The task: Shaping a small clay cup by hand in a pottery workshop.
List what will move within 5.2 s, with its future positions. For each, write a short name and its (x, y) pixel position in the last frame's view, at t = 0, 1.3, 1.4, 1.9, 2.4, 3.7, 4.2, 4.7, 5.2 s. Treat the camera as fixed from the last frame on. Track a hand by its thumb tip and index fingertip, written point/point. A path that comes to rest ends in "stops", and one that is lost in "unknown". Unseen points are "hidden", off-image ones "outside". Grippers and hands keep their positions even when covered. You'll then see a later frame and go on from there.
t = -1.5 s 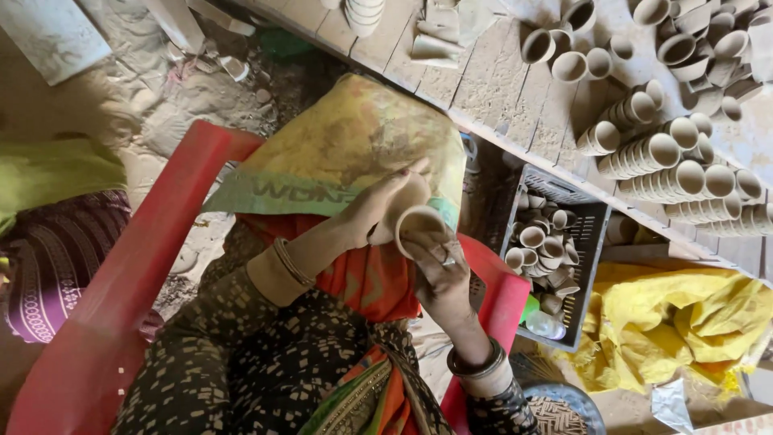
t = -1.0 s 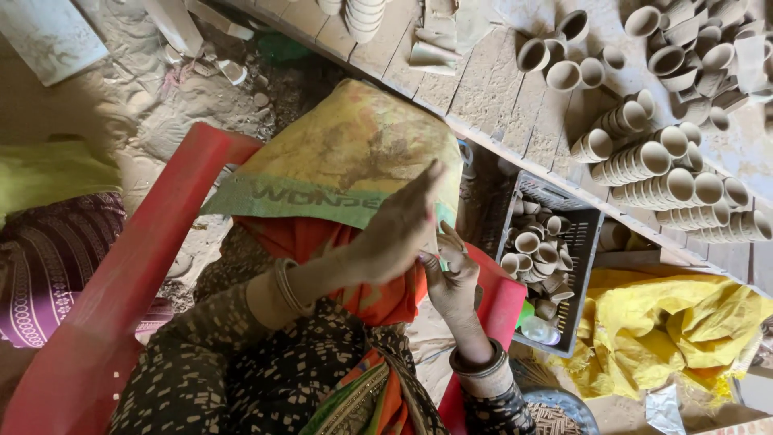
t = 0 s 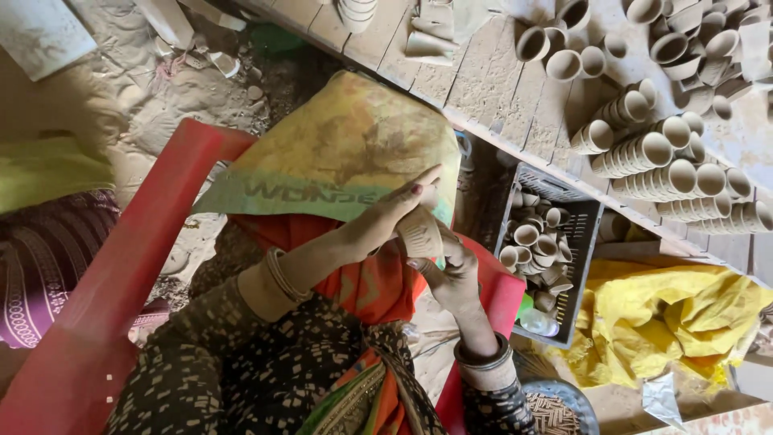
small ribbed clay cup: (420, 232) (446, 226) (455, 231) (447, 221) (455, 216) (438, 221) (447, 228) (427, 234) (417, 235)
left hand: (418, 185)/(440, 167) (455, 193)/(472, 174) (455, 209)/(469, 166) (427, 192)/(446, 171) (410, 181)/(413, 161) (416, 194)/(444, 184) (422, 191)/(455, 185) (417, 208)/(439, 182) (459, 243)/(470, 181)
right hand: (406, 265)/(410, 246) (432, 251)/(440, 235) (447, 251)/(451, 241) (439, 251)/(445, 233) (455, 243)/(459, 224) (428, 242)/(436, 231) (417, 247)/(460, 209) (403, 251)/(452, 211) (420, 231)/(414, 217)

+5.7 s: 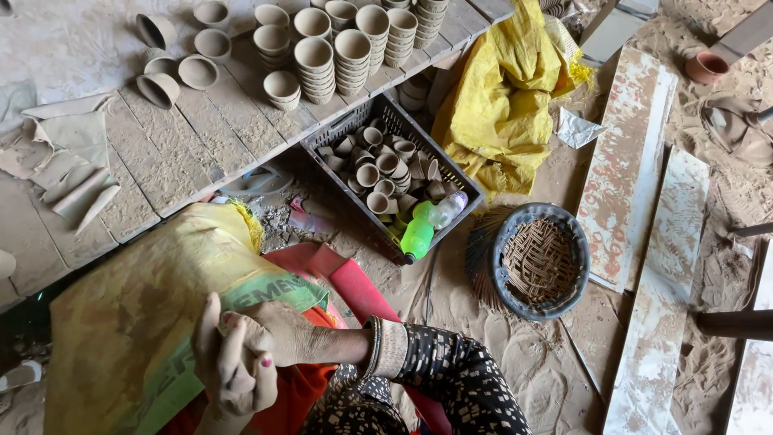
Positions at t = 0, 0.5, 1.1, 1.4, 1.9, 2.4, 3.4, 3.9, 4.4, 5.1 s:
small ribbed clay cup: (236, 345) (234, 353) (235, 355) (234, 357) (240, 371) (218, 338) (322, 252) (318, 246) (313, 253) (329, 251)
piece of sandpaper: hidden hidden hidden (215, 322) (232, 322) (216, 322) (182, 323) (209, 296) (228, 282) (253, 265)
left hand: (262, 352)/(239, 321) (206, 339)/(212, 304) (207, 341)/(190, 305) (197, 328)/(200, 293) (199, 312)/(214, 279) (162, 325)/(179, 270) (125, 327)/(144, 278) (193, 312)/(199, 267) (272, 298)/(235, 263) (325, 285)/(309, 249)
right hand: (240, 352)/(231, 332) (222, 344)/(237, 317) (229, 333)/(231, 336) (231, 364)/(229, 342) (232, 375)/(244, 355) (216, 342)/(211, 312) (317, 214)/(291, 250) (314, 208)/(285, 231) (307, 217)/(280, 228) (299, 251)/(294, 227)

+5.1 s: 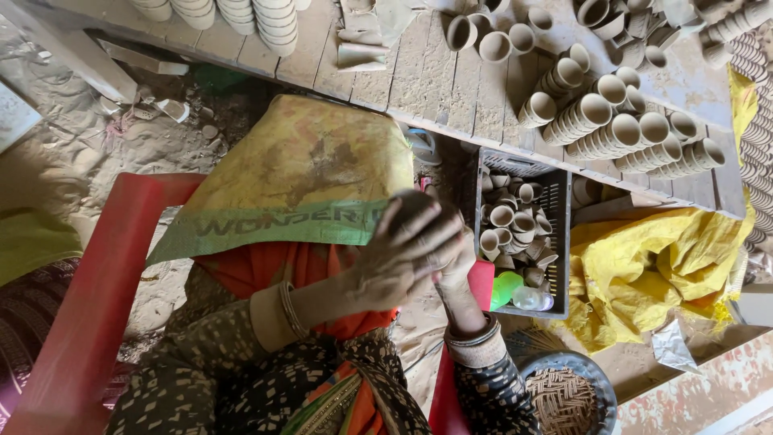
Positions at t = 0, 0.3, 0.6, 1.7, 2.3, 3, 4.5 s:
small ribbed clay cup: (438, 250) (439, 253) (435, 252) (461, 237) hidden hidden hidden
piece of sandpaper: (413, 211) (406, 202) (401, 198) (392, 191) (433, 228) (419, 233) (389, 222)
left hand: (444, 274)/(463, 241) (440, 253)/(455, 225) (435, 242)/(449, 214) (390, 228)/(401, 187) (449, 291)/(481, 260) (434, 303)/(464, 270) (453, 264)/(465, 225)
right hand: (436, 231)/(444, 211) (431, 237)/(446, 222) (431, 241)/(445, 227) (493, 221)/(438, 217) (451, 223)/(440, 214) (383, 215)/(384, 207) (456, 224)/(434, 211)

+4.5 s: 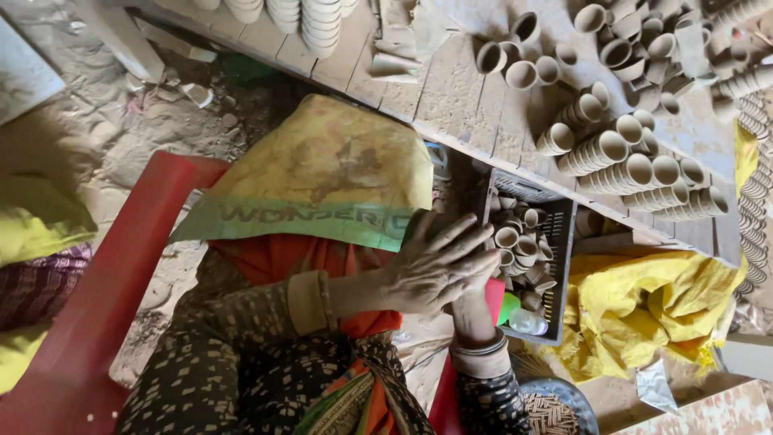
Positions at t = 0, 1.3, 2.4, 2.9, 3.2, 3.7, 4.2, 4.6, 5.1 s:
small ribbed clay cup: hidden (458, 181) outside outside stops
small patterned clay cup: (521, 75) (521, 75) (521, 75) (521, 75) (521, 75) (513, 86) (505, 97) (500, 105) (513, 113)
small clay cup: (490, 58) (490, 58) (490, 58) (490, 58) (490, 58) (479, 68) (476, 51) (473, 36) (473, 36)
left hand: (478, 278)/(498, 243) (365, 123)/(369, 98) (355, 121)/(355, 103) (343, 110)/(345, 99) (342, 119)/(343, 97) (336, 145)/(340, 118) (360, 119)/(364, 97) stops
right hand: (474, 239)/(454, 223) (466, 204)/(460, 204) outside (427, 58)/(429, 62) (452, 71)/(471, 66) (479, 58)/(520, 24) (476, 65)/(493, 40) (488, 99)/(514, 66) (511, 106)/(510, 95)

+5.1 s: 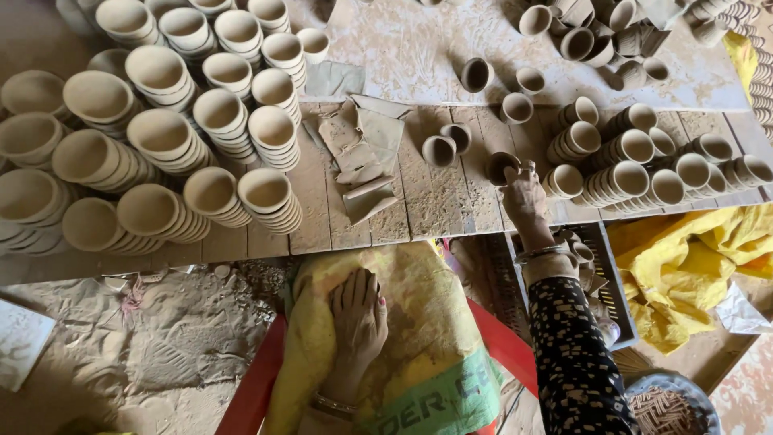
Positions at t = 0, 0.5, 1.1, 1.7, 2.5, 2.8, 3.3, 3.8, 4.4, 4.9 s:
piece of sandpaper: hidden hidden (365, 280) (413, 317) (543, 418) (494, 381) (497, 382) (501, 384) (491, 393) hidden
small patterned clay cup: (502, 168) (481, 214) (529, 288) (535, 336) (535, 366) (498, 348) (455, 328) hidden hidden (466, 362)
left hand: (381, 298)/(372, 275) (376, 296)/(368, 274) (378, 297)/(369, 274) (385, 325)/(391, 291) outside/(538, 404) outside/(585, 433) (483, 332)/(479, 299) (557, 430)/(580, 428) outside/(593, 433) (469, 315)/(473, 290)
right hand: (506, 183)/(500, 171) (506, 232)/(483, 223) (538, 306)/(523, 316) (577, 314)/(516, 338) (565, 344)/(515, 376) (481, 339)/(454, 335) (475, 331)/(462, 326) (526, 354)/(535, 349) (499, 362)/(480, 343) (490, 361)/(472, 347)

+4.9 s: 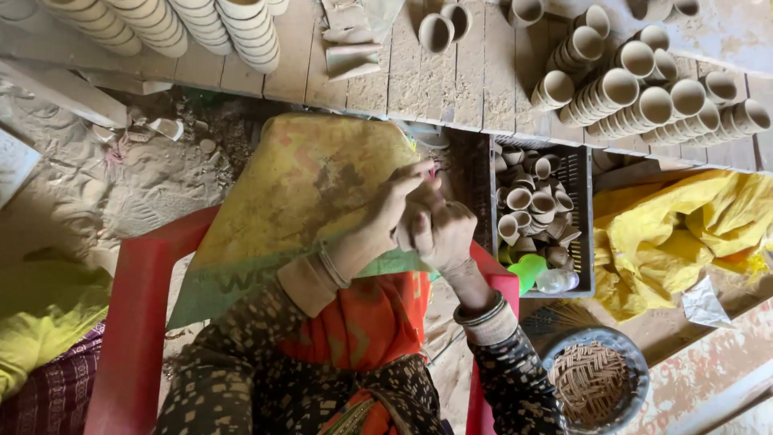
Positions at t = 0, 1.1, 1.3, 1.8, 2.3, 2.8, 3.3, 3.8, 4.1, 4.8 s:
piece of sandpaper: hidden (398, 202) (398, 187) (394, 198) (391, 210) (387, 221) (390, 209) (392, 201) (393, 197) (379, 201)
small patterned clay cup: (408, 227) hidden hidden hidden hidden hidden (404, 226) (419, 224) (429, 222) (459, 212)
left hand: (419, 178)/(429, 159) (441, 172)/(449, 148) (451, 208)/(460, 186) (442, 184)/(450, 171) (427, 189)/(435, 175) (463, 268)/(471, 262) (419, 183)/(424, 160) (419, 183)/(433, 168) (388, 169)/(406, 182) (370, 192)/(382, 185)
right hand: (424, 211)/(414, 207) (441, 204)/(432, 184) (430, 214)/(429, 197) (437, 200)/(430, 193) (411, 214)/(407, 209) (407, 221)/(411, 203) (405, 216)/(406, 197) (406, 224)/(406, 220) (438, 217)/(428, 209) (478, 180)/(441, 197)

